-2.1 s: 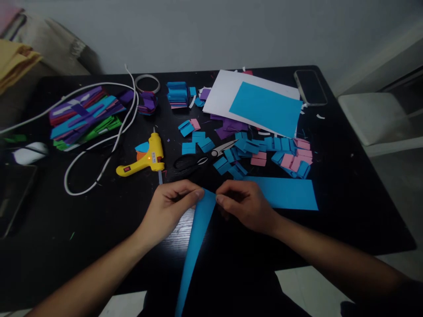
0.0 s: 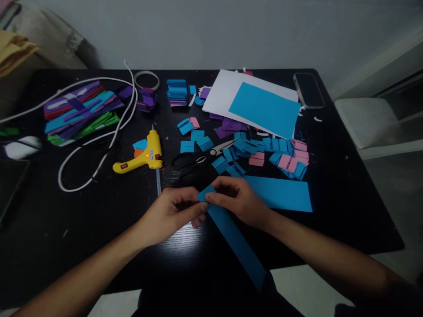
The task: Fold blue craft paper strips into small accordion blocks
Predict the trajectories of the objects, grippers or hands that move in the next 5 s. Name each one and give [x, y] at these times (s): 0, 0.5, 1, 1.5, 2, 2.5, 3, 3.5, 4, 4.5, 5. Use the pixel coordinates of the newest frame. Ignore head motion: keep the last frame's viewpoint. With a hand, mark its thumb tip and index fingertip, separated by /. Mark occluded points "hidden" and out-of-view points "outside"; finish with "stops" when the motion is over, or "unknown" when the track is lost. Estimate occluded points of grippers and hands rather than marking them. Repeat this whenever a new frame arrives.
narrow blue paper strip: [232, 236] [233, 236] [239, 244] [235, 237] [238, 240] [236, 240] [233, 242] [230, 240] [228, 233] [224, 233] [204, 216]
left hand: [208, 205]/[204, 215] [208, 206]/[205, 216] [207, 207]/[207, 206] [202, 206]/[206, 196] [203, 207]/[207, 197] [198, 198]/[202, 200] [199, 197]/[197, 205] [199, 198]/[195, 206] [195, 192]/[193, 201] [203, 196]/[198, 204] [162, 199]/[158, 212]
right hand: [203, 198]/[207, 200] [204, 200]/[208, 201] [203, 198]/[208, 200] [203, 200]/[206, 201] [204, 199]/[207, 202] [203, 202]/[207, 202] [204, 196]/[207, 202] [206, 191]/[206, 198] [205, 191]/[205, 200] [196, 207]/[201, 212] [209, 217]/[212, 217]

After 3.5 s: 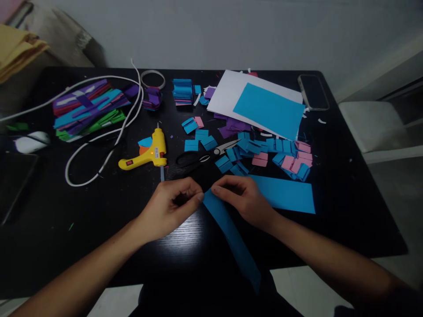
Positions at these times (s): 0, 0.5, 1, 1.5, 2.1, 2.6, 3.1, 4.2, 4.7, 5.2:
narrow blue paper strip: [233, 238] [231, 230] [227, 231] [207, 214] [198, 207] stops
left hand: [203, 195]/[199, 204] [199, 190]/[197, 198] [207, 194]/[202, 201] [167, 195]/[162, 208] [157, 206]/[153, 213] [188, 221]/[198, 211] [187, 221]/[198, 211] [189, 223]/[199, 215] [189, 222]/[201, 208] [189, 222]/[204, 204]
right hand: [210, 189]/[210, 196] [210, 189]/[208, 198] [200, 204]/[204, 210] [212, 215]/[215, 215] [214, 203]/[204, 199] [214, 209]/[203, 208] [211, 212]/[209, 216] [218, 209]/[210, 200] [231, 205]/[226, 196] [224, 213]/[212, 206]

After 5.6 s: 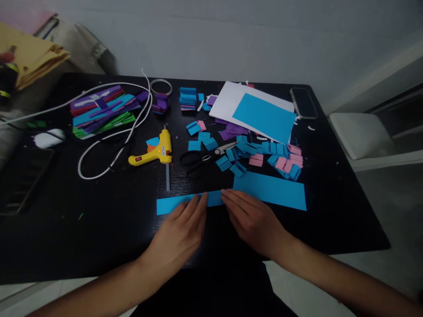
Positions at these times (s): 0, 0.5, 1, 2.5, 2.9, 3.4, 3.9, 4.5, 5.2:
left hand: [193, 220]/[205, 207] [196, 220]/[208, 205] [199, 214]/[209, 203] [175, 214]/[185, 206] [158, 221]/[168, 210] [190, 220]/[195, 202] [205, 221]/[202, 201] [178, 222]/[173, 198] [175, 216]/[175, 198]
right hand: [231, 207]/[219, 198] [222, 208]/[213, 201] [223, 208]/[214, 202] [228, 202]/[207, 195] [231, 203]/[207, 194] [227, 205]/[202, 192] [230, 202]/[226, 189] [229, 195]/[228, 190] [222, 199]/[216, 191]

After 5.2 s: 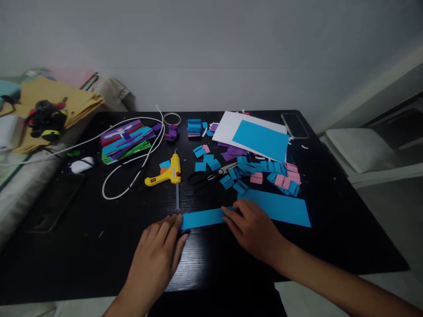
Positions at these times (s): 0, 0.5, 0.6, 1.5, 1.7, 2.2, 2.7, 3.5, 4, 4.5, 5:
narrow blue paper strip: [206, 217] [214, 218] [215, 219] [220, 227] [215, 229] [203, 236] [208, 231] [207, 241] [210, 230] stops
left hand: [185, 234]/[185, 216] [193, 221]/[193, 217] [204, 221]/[207, 213] [211, 225]/[215, 231] [187, 233]/[190, 243] [216, 218]/[217, 219] [223, 198]/[224, 208] [221, 212]/[215, 223] [219, 198]/[213, 209] [221, 198]/[215, 204] [223, 201]/[217, 203]
right hand: [227, 216]/[222, 209] [237, 212]/[233, 207] [237, 211]/[234, 209] [231, 219]/[231, 221] [243, 213]/[245, 215] [228, 217]/[222, 210] [225, 200]/[229, 195] [223, 205]/[230, 196] [225, 202]/[227, 198] [227, 204]/[224, 193] [226, 207]/[222, 192]

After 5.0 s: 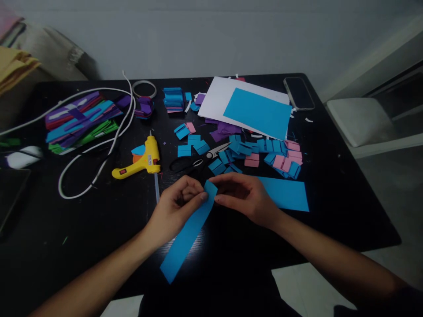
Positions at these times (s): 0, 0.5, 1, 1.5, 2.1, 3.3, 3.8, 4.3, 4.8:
narrow blue paper strip: [190, 232] [188, 238] [184, 234] [184, 235] [188, 235] [196, 228] [204, 203] [204, 207] [190, 229]
left hand: [210, 193]/[203, 195] [217, 209]/[204, 199] [214, 203]/[204, 197] [215, 207]/[205, 194] [215, 210]/[206, 193] [215, 215]/[203, 206] [207, 206]/[201, 207] [204, 204]/[200, 200] [214, 200]/[205, 204]
right hand: [214, 201]/[209, 182] [212, 201]/[207, 182] [214, 198]/[210, 180] [213, 203]/[209, 179] [213, 203]/[210, 180] [219, 199]/[217, 192] [224, 193]/[224, 190] [228, 177]/[230, 167] [213, 196]/[214, 174]

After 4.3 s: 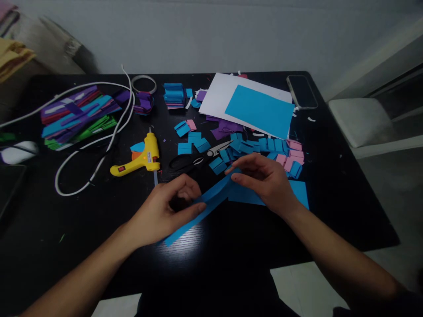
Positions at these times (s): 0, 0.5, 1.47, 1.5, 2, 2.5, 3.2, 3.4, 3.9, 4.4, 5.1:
narrow blue paper strip: [204, 206] [190, 228] [215, 231] [216, 232] [213, 220] [217, 227] [219, 226] [220, 227] [220, 226] [219, 223] [218, 221]
left hand: [204, 203]/[200, 199] [214, 199]/[206, 203] [211, 200]/[211, 209] [211, 200]/[211, 208] [190, 189]/[192, 191] [184, 190]/[190, 188] [181, 186]/[188, 183] [185, 190]/[191, 188] [186, 188]/[189, 187] [185, 184]/[189, 183] [186, 183]/[188, 190]
right hand: [230, 176]/[232, 166] [214, 195]/[214, 173] [210, 190]/[213, 177] [209, 190]/[212, 176] [192, 185]/[194, 172] [188, 199]/[191, 178] [188, 199]/[192, 180] [188, 200]/[192, 181] [189, 199]/[192, 180] [189, 198]/[193, 180] [186, 187]/[192, 189]

